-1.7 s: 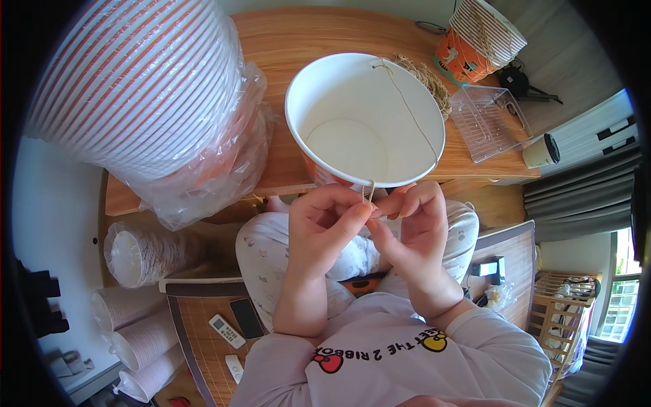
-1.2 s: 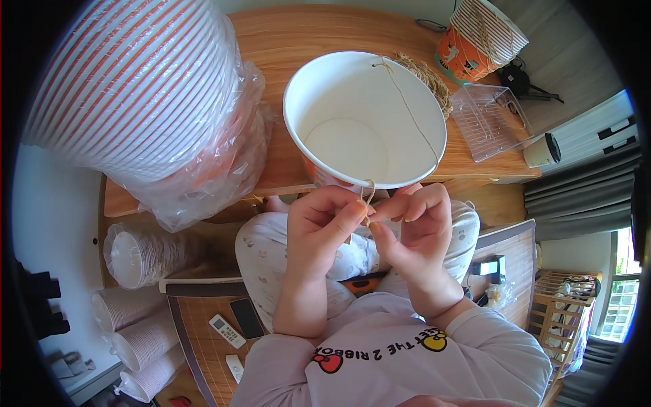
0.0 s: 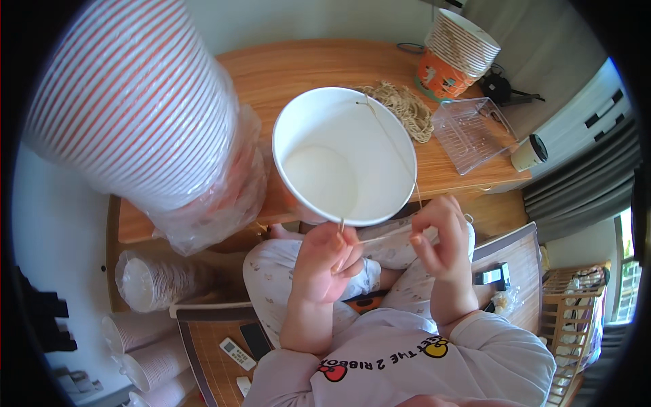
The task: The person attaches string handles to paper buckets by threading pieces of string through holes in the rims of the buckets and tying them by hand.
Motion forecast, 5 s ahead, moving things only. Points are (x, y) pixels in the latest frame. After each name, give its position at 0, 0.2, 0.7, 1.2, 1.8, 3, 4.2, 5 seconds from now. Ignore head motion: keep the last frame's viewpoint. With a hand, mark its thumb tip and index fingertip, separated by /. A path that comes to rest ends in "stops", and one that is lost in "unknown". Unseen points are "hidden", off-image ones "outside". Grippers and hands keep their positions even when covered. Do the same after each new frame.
orange paper bucket with white interior: (343, 158) (354, 166) (453, 64) (465, 16) (462, 31) (470, 28) stops
piece of tan string: (405, 168) (423, 158) hidden hidden hidden hidden hidden hidden
left hand: (332, 236)/(347, 242) (358, 268)/(361, 262) (353, 264)/(364, 228) (313, 216)/(325, 219) (314, 206)/(324, 210) (331, 189)/(336, 191) (216, 271)/(220, 271) unknown
right hand: (415, 231)/(419, 219) (432, 196)/(427, 173) (505, 82)/(523, 56) (497, 24)/(495, 13) (492, 45)/(487, 43) (457, 67)/(460, 54) (478, 55)/(470, 45) (464, 145)/(467, 140)

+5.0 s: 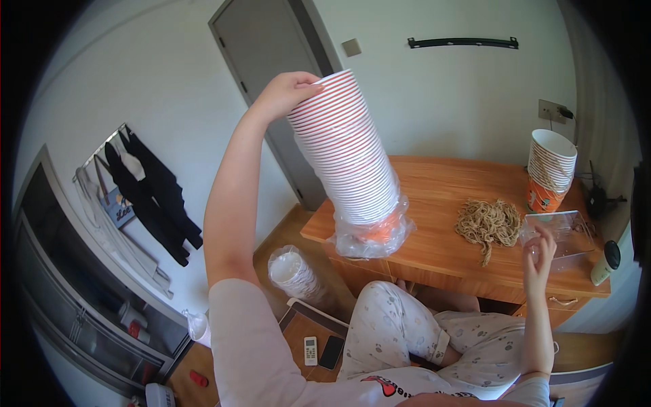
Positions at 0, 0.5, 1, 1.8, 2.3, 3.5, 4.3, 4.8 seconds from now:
orange paper bucket with white interior: (319, 83) (314, 78) (402, 149) (437, 220) (437, 216) (451, 234) (447, 227) (451, 227)
piece of tan string: hidden hidden hidden hidden hidden (506, 243) (541, 279) (492, 270)
left hand: (319, 87)/(321, 86) (319, 82)/(311, 78) (374, 210)/(370, 198) (441, 250)/(442, 243) (416, 247)/(417, 238) (431, 274)/(428, 229) (447, 266)/(425, 226) (441, 276)/(413, 237)
right hand: (530, 247)/(532, 243) (496, 265)/(498, 259) (494, 272)/(496, 265) (487, 269)/(490, 257) (505, 245)/(507, 243) (507, 246)/(509, 245) (581, 255)/(578, 250) (489, 282)/(492, 279)

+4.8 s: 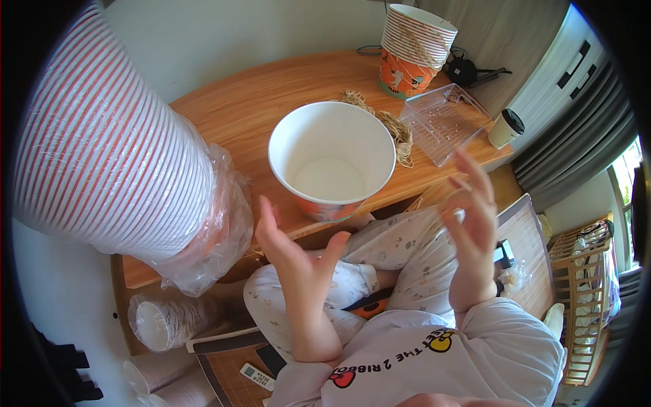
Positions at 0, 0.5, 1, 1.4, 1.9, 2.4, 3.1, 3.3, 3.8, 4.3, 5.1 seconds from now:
piece of tan string: (435, 195) (384, 247) (406, 227) (367, 233) (273, 245) (276, 236) stops
bundle of tan strings: (392, 127) (392, 127) (392, 127) (392, 127) (392, 127) (382, 112) (465, 77) (469, 81) (453, 70) (464, 79) (390, 109)
left hand: (354, 235)/(271, 202) (387, 258)/(388, 252) (400, 254)/(401, 240) (369, 231)/(375, 217) (273, 239)/(286, 237) (274, 230)/(286, 225) stops
right hand: (442, 214)/(444, 208) (390, 257)/(386, 245) (418, 227)/(406, 227) (390, 232)/(383, 222) (341, 129)/(368, 102) (346, 123)/(353, 107) (458, 77)/(435, 72) (464, 84)/(440, 78) (445, 77)/(421, 73) (460, 87)/(426, 81) (375, 106)/(374, 97)

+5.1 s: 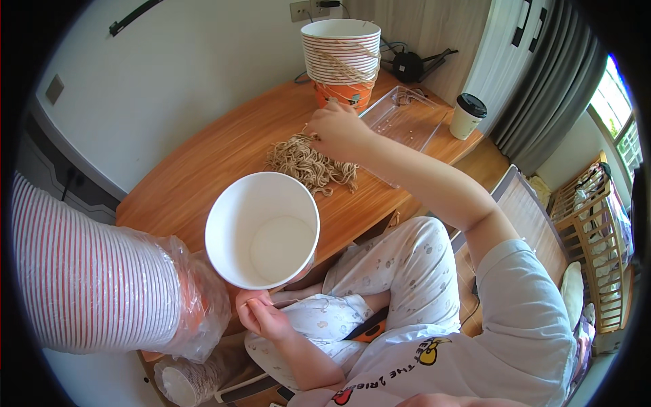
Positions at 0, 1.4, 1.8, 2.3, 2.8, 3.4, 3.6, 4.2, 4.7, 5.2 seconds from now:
bundle of tan strings: (310, 163) (301, 158) (299, 154) (303, 88) (335, 93) (344, 64) (389, 97) (427, 90) (386, 93) (302, 71)
right hand: (316, 142)/(313, 133) (317, 141)/(318, 132) (312, 126)/(314, 119) outside outside outside (395, 14)/(358, 12) (421, 21)/(382, 20) outside outside

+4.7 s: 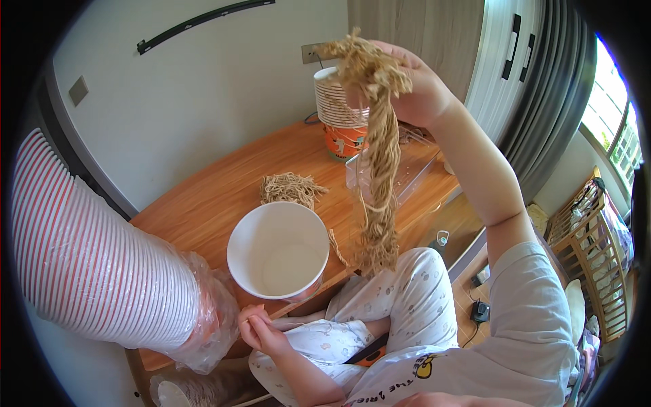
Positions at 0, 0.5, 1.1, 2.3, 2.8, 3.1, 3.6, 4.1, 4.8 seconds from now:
orange paper bucket with white interior: (279, 252) (279, 252) (279, 252) (279, 252) (279, 252) (279, 252) (279, 252) (281, 252) (267, 268)
piece of tan string: hidden hidden hidden (311, 317) (342, 311) (354, 305) (364, 302) (312, 300) (292, 308)
bundle of tan strings: (379, 142) (320, 119) (302, 128) (314, 185) stops
left hand: (250, 316)/(259, 310) (248, 314)/(258, 310) (247, 315)/(256, 311) (313, 315)/(321, 314) (347, 310)/(348, 308) (356, 309)/(353, 303) (360, 308)/(361, 304) (312, 306)/(317, 306) (290, 314)/(295, 320)
right hand: (380, 64)/(342, 60) (327, 51)/(314, 51) (290, 69)/(287, 68) (370, 253)/(367, 247) (342, 312)/(337, 294) (359, 305)/(360, 287) (367, 300)/(371, 279) (328, 276)/(316, 265) (312, 297)/(301, 297)

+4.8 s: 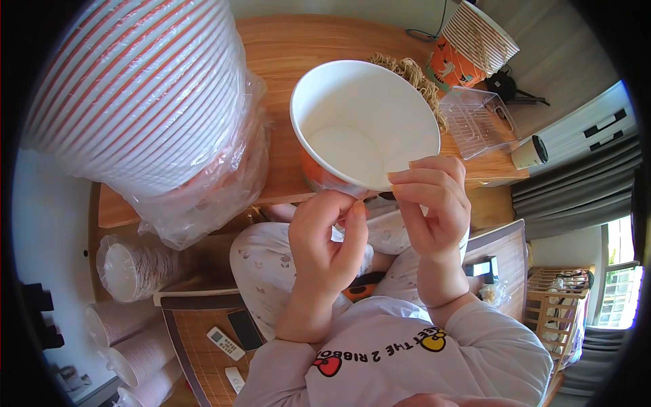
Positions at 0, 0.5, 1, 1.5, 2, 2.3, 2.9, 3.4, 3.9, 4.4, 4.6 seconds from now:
piece of tan string: (361, 197) (362, 194) (370, 187) (365, 193) (400, 193) (379, 195) (373, 204) (378, 219) (375, 212) (372, 205) (370, 205)
left hand: (358, 204)/(354, 215) (361, 201)/(357, 210) (372, 198)/(367, 205) (375, 201)/(365, 205) (379, 219)/(376, 209) (380, 209)/(383, 200) (375, 211)/(375, 202) (374, 210)/(372, 206) (373, 206)/(369, 196) (377, 210)/(371, 202) (372, 211)/(367, 202)
right hand: (398, 195)/(398, 187) (397, 194)/(400, 187) (394, 200)/(400, 183) (374, 202)/(369, 182) (416, 236)/(432, 187) (360, 246)/(383, 217) (367, 240)/(396, 208) (382, 253)/(400, 242) (372, 250)/(382, 236) (369, 250)/(375, 239) (371, 240)/(381, 230)

